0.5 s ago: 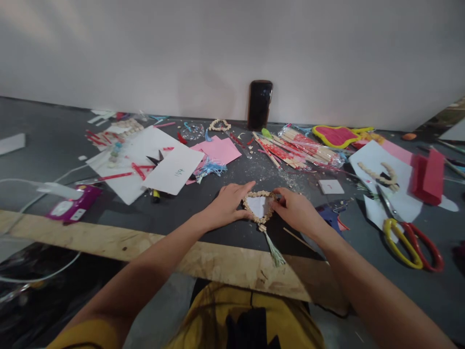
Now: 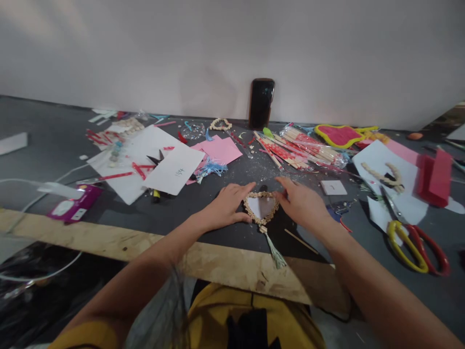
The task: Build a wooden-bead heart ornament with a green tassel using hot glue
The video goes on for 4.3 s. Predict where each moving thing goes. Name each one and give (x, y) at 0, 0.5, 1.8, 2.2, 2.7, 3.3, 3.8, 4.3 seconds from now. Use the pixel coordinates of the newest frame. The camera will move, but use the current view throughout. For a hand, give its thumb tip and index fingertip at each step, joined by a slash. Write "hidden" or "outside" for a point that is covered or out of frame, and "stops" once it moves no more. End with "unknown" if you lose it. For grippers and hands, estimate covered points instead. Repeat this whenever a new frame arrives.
wooden-bead heart with green tassel: (262, 208) (264, 200) (272, 157) (261, 155) (237, 149) (220, 153) (259, 181) (287, 158)
left hand: (256, 221)/(257, 184) (258, 207)/(249, 171) (268, 151)/(276, 146) (254, 149)/(262, 145) (229, 141)/(238, 138) (207, 146)/(218, 142) (258, 177)/(263, 176) (256, 179)/(263, 180)
right hand: (274, 194)/(272, 182) (272, 189)/(268, 184) (274, 199)/(268, 181) (275, 198)/(267, 192) (290, 206)/(281, 205) (395, 141)/(383, 145) (274, 168)/(267, 164) (315, 142)/(303, 153)

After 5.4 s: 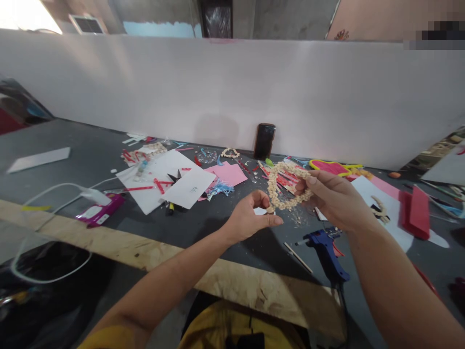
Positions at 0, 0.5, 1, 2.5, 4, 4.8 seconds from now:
wooden-bead heart with green tassel: (288, 186) (292, 188) (292, 190) (278, 214) (257, 226) (261, 220)
left hand: (285, 220)/(266, 208) (279, 202)/(280, 211) (285, 218)/(278, 209) (256, 271)/(266, 225) (242, 231)/(251, 210) (264, 208)/(264, 205)
right hand: (306, 177)/(301, 183) (311, 179)/(305, 185) (309, 180)/(304, 186) (292, 203)/(288, 207) (261, 214)/(259, 212) (273, 204)/(270, 199)

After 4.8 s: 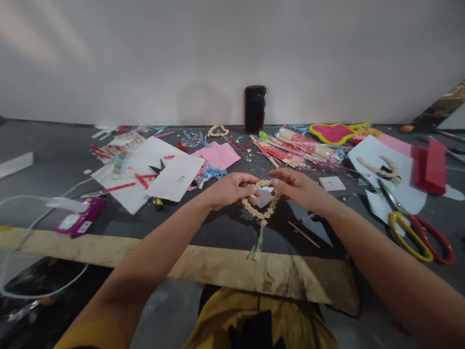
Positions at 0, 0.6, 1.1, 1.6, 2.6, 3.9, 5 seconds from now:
wooden-bead heart with green tassel: (262, 202) (254, 199) (254, 199) (254, 201) (252, 200) (256, 201) (257, 200)
blue hot glue gun: (332, 217) (332, 217) (332, 217) (332, 217) (332, 217) (330, 215) (321, 205)
left hand: (262, 188)/(263, 185) (252, 187)/(256, 188) (252, 188)/(256, 185) (250, 217)/(255, 218) (229, 200)/(241, 201) (250, 212)/(253, 210) (251, 212)/(252, 213)
right hand: (273, 182)/(269, 177) (266, 270)/(254, 251) (270, 257)/(259, 250) (271, 251)/(257, 249) (282, 238)/(292, 254) (327, 232)/(340, 214) (315, 231)/(315, 217)

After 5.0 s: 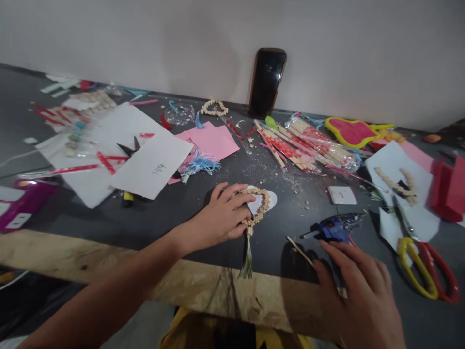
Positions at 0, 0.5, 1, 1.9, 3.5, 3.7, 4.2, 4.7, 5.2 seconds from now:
blue hot glue gun: (336, 230) (341, 233) (320, 255) (297, 242) (324, 224) stops
right hand: (323, 262)/(326, 244) (338, 242)/(351, 226) (310, 275)/(306, 243) (289, 257)/(285, 239) (320, 238)/(331, 216) (252, 245)/(265, 239) (249, 229)/(254, 236) (248, 227)/(254, 235) (242, 232)/(254, 234)

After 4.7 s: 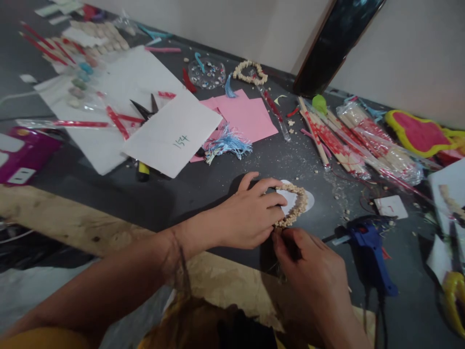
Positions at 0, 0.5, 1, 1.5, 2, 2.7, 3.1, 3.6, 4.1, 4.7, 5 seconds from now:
left hand: (273, 224)/(279, 221) (273, 223)/(279, 222) (274, 223)/(278, 222) (268, 223)/(278, 223) (265, 222)/(277, 222) (268, 221)/(278, 223) (269, 221)/(278, 223) (270, 225)/(283, 224) (279, 234)/(280, 227) (274, 230)/(280, 227) (274, 219)/(290, 210)
right hand: (282, 233)/(283, 241) (275, 238)/(284, 239) (278, 241)/(280, 244) (276, 239)/(278, 246) (271, 243)/(281, 246) (277, 238)/(280, 246) (274, 239)/(280, 245) (281, 267)/(285, 262) (293, 270)/(288, 262) (284, 247)/(282, 242) (298, 254)/(290, 249)

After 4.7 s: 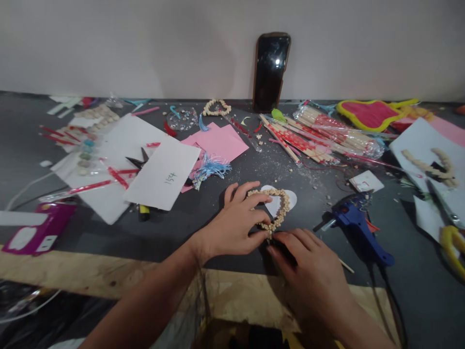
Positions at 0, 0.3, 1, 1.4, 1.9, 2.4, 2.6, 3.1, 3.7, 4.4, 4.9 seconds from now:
wooden-bead heart with green tassel: (272, 210) (271, 210) (272, 221) (277, 225) stops
blue hot glue gun: (356, 223) (356, 223) (356, 223) (356, 223) (356, 223) (356, 223) (356, 223) (356, 223) (356, 223) (354, 223) (435, 263)
left hand: (263, 231)/(268, 227) (260, 221)/(271, 209) (261, 236)/(267, 204) (276, 244)/(293, 219) stops
right hand: (274, 244)/(273, 240) (286, 246)/(280, 244) (295, 263)/(301, 244) (295, 248)/(295, 242) (299, 244)/(293, 239) (294, 244)/(291, 240) (293, 246)/(292, 238) (295, 245)/(291, 241) (292, 242)/(290, 238) (344, 227)/(361, 208) (414, 274)/(400, 261)

